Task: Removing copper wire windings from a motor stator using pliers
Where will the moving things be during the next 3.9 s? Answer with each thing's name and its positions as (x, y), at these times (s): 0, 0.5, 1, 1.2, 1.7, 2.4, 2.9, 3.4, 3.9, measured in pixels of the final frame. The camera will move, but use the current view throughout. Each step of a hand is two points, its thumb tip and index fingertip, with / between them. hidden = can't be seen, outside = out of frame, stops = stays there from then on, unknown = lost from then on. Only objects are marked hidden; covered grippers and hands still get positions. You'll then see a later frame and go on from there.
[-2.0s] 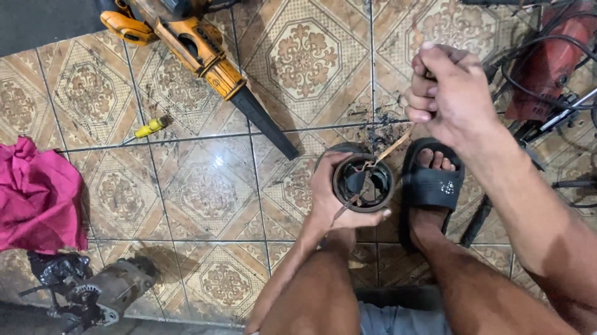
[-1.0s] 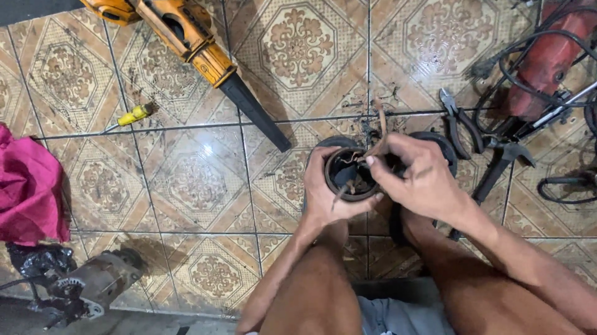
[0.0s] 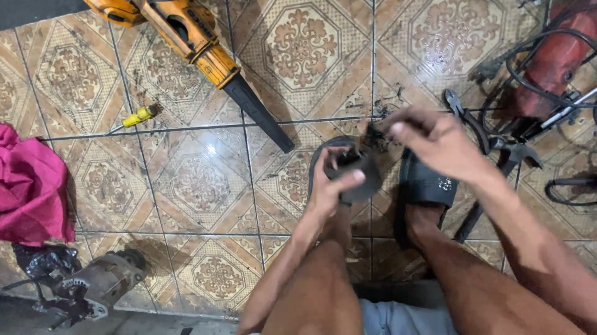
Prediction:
dark cylindrical motor stator: (356, 177) (330, 134) (345, 135) (338, 127) (346, 129) stops
dark-handled cutting pliers: (464, 117) (458, 117) (450, 110) (442, 128) (380, 160) (382, 159) (382, 162) stops
left hand: (359, 176)/(348, 147) (303, 116)/(335, 116) (324, 128)/(340, 120) (315, 124)/(338, 115) (333, 125)/(339, 121) (327, 130)/(333, 123) (329, 134)/(335, 124) (328, 132)/(337, 122) (323, 129)/(343, 124)
right hand: (400, 131)/(392, 125) (462, 139)/(482, 125) (471, 120)/(481, 112) (451, 130)/(455, 126) (371, 166)/(390, 163) (373, 165)/(386, 171) (369, 168)/(380, 183) (375, 172)/(378, 176) (362, 173)/(375, 179)

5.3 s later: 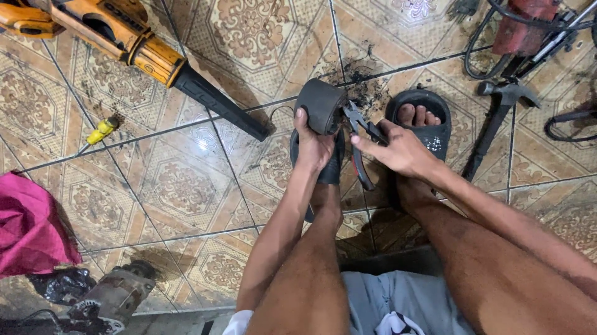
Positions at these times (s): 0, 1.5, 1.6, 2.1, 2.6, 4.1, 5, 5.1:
dark cylindrical motor stator: (321, 106) (327, 100) (326, 96) (330, 94) (333, 92) (327, 101) stops
dark-handled cutting pliers: (362, 135) (387, 128) (388, 128) (382, 126) (404, 144) (368, 133) stops
left hand: (296, 107)/(320, 99) (294, 80)/(324, 87) (293, 79)/(324, 86) (301, 75)/(326, 82) (306, 76)/(326, 85) (306, 103)/(322, 91) (300, 97)/(321, 89) (298, 95)/(322, 88)
right hand: (357, 146)/(377, 143) (388, 161)/(398, 130) (388, 164)/(398, 140) (386, 145)/(401, 144) (381, 153)/(387, 125) (389, 121)/(396, 148) (374, 122)/(389, 139) (384, 116)/(394, 138)

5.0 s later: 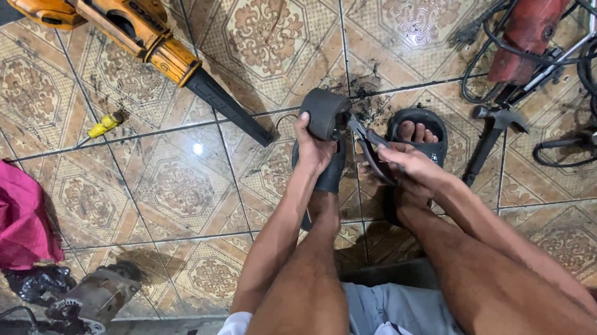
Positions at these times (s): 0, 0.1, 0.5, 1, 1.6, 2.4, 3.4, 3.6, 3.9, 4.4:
dark cylindrical motor stator: (326, 114) (325, 115) (326, 115) (325, 114) (325, 115) (324, 116) (331, 104) (334, 107) (339, 109) (326, 117)
dark-handled cutting pliers: (370, 144) (372, 145) (375, 147) (371, 145) (367, 149) (369, 144) (386, 138) (380, 139) (375, 143) (375, 140)
left hand: (303, 109)/(323, 103) (302, 107)/(324, 102) (304, 110)/(325, 104) (304, 107)/(324, 104) (303, 110)/(324, 104) (302, 113)/(322, 105) (310, 94)/(325, 98) (316, 99)/(324, 96) (324, 105)/(321, 100) (306, 118)/(321, 108)
right hand: (375, 138)/(388, 154) (385, 132)/(393, 154) (393, 135)/(401, 154) (393, 136)/(398, 154) (387, 145)/(367, 163) (387, 128)/(398, 156) (385, 168)/(397, 165) (381, 169)/(393, 168) (375, 168)/(386, 167) (373, 161)/(385, 164)

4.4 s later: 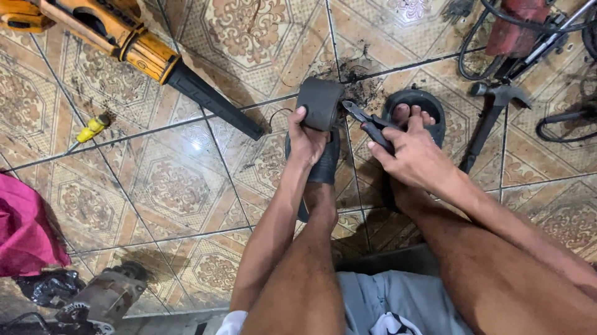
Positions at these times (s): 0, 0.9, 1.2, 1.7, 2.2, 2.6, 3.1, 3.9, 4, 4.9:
dark-handled cutting pliers: (371, 125) (365, 127) (365, 131) (362, 133) (360, 129) (354, 125) (356, 128) (355, 126) (353, 128) (376, 134)
right hand: (370, 147)/(383, 150) (370, 152)/(382, 149) (365, 157)/(388, 153) (369, 164)/(382, 155) (359, 181)/(384, 151) (350, 176)/(367, 146) (348, 177)/(369, 146) (351, 169)/(376, 132) (346, 170)/(376, 141) (376, 158)/(373, 145)

